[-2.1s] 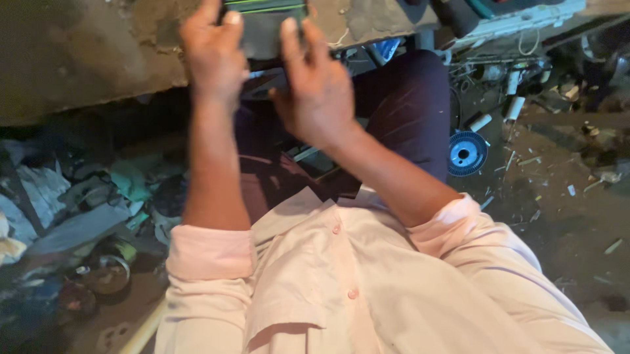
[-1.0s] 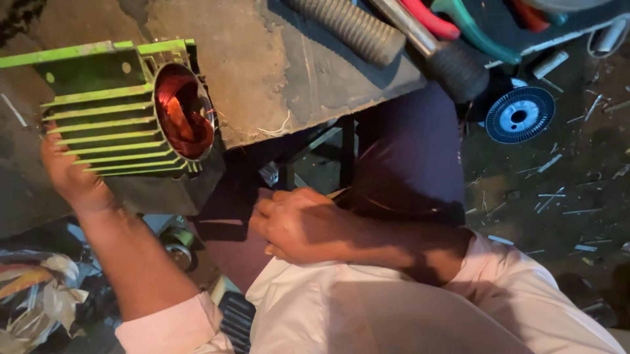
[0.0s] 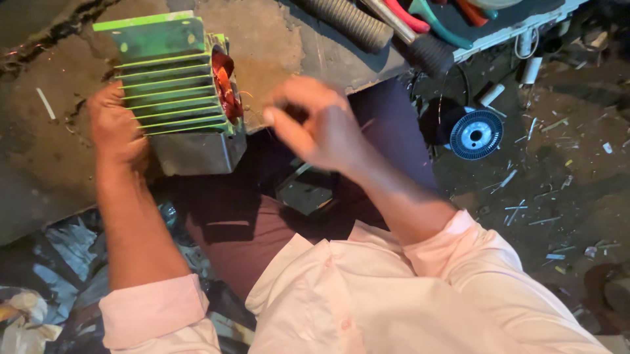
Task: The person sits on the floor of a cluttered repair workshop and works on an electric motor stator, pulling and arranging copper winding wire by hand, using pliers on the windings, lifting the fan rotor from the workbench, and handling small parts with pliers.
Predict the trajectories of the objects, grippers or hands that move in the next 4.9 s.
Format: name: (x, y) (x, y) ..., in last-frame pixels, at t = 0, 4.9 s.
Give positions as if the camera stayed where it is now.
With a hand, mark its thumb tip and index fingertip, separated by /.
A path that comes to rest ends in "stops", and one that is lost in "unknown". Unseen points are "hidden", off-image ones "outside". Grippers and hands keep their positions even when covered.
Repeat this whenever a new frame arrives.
right hand: (269, 119)/(274, 112) (477, 122)/(485, 115)

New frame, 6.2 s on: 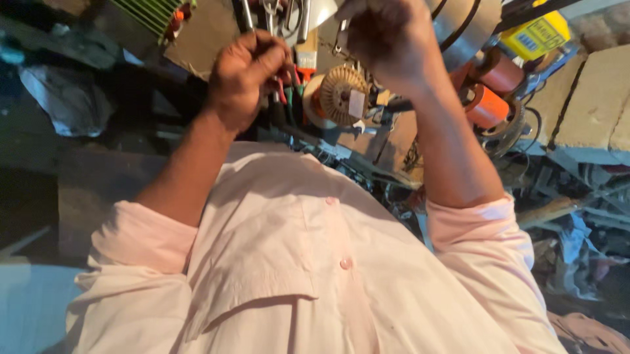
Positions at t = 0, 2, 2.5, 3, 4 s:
stepped metal coil winding former: (463, 25) (399, 19) (402, 23) (404, 19) (402, 9)
left hand: (277, 52)/(282, 52) outside/(354, 4) outside/(362, 4) (351, 5)/(357, 7) (345, 2)/outside
right hand: (346, 38)/(345, 26) outside unknown

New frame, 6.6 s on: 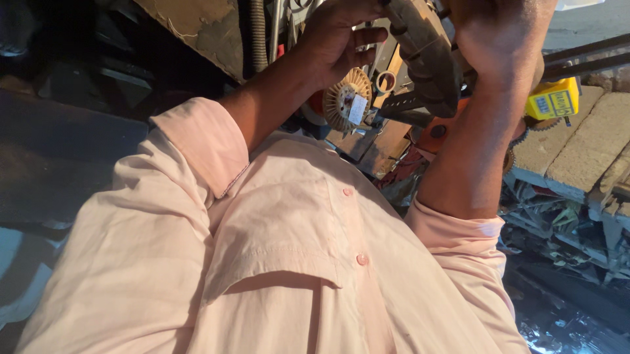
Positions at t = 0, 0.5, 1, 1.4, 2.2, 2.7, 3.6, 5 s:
left hand: (377, 9)/(381, 5) (379, 8)/(382, 6) (380, 7)/(383, 7) (375, 12)/(388, 5) (378, 11)/(383, 6) (382, 1)/(387, 3) outside (393, 13)/(401, 2)

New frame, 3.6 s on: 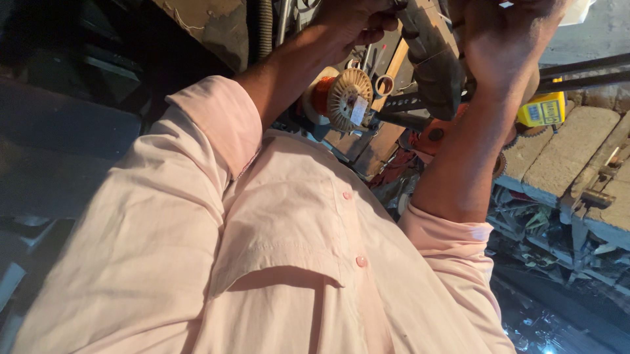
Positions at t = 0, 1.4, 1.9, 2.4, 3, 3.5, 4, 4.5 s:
thin copper wire piece: hidden hidden hidden hidden hidden hidden (333, 126) (327, 153)
stepped metal coil winding former: (441, 57) (441, 51) (440, 49) (431, 50) (446, 44) stops
left hand: outside/(398, 5) (398, 16)/(405, 7) (392, 14)/(395, 4) (387, 13)/outside (288, 48)/(290, 42) (302, 80)/(301, 68) (325, 125)/(328, 119) (318, 148)/(325, 141)

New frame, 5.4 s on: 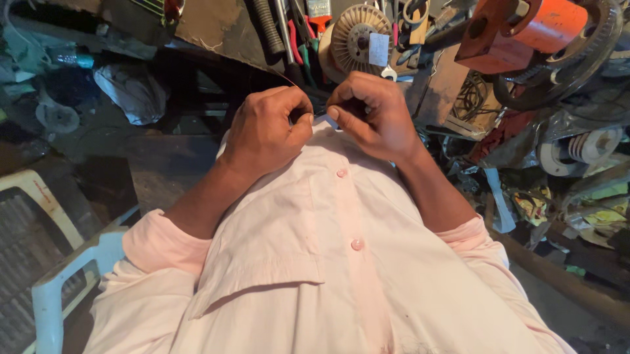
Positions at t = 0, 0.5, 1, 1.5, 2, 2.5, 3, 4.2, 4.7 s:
thin copper wire piece: (317, 114) (323, 109) (323, 110) (316, 114) (318, 110) (325, 110) (327, 108) (445, 145) (482, 194)
left hand: (308, 115)/(303, 113) (305, 114)/(312, 111) (311, 111)/(311, 114) (312, 111)/(309, 116) (312, 116)/(306, 113) (311, 108)/(306, 111) (314, 109)/(308, 110) (264, 41)/(248, 21) (264, 70)/(256, 56)
right hand: (331, 111)/(343, 107) (338, 104)/(345, 105) (337, 110)/(344, 110) (332, 133)/(339, 130) (340, 124)/(346, 120) (347, 113)/(346, 108) (345, 104)/(348, 100) (505, 151)/(508, 150) (568, 214)/(561, 218)

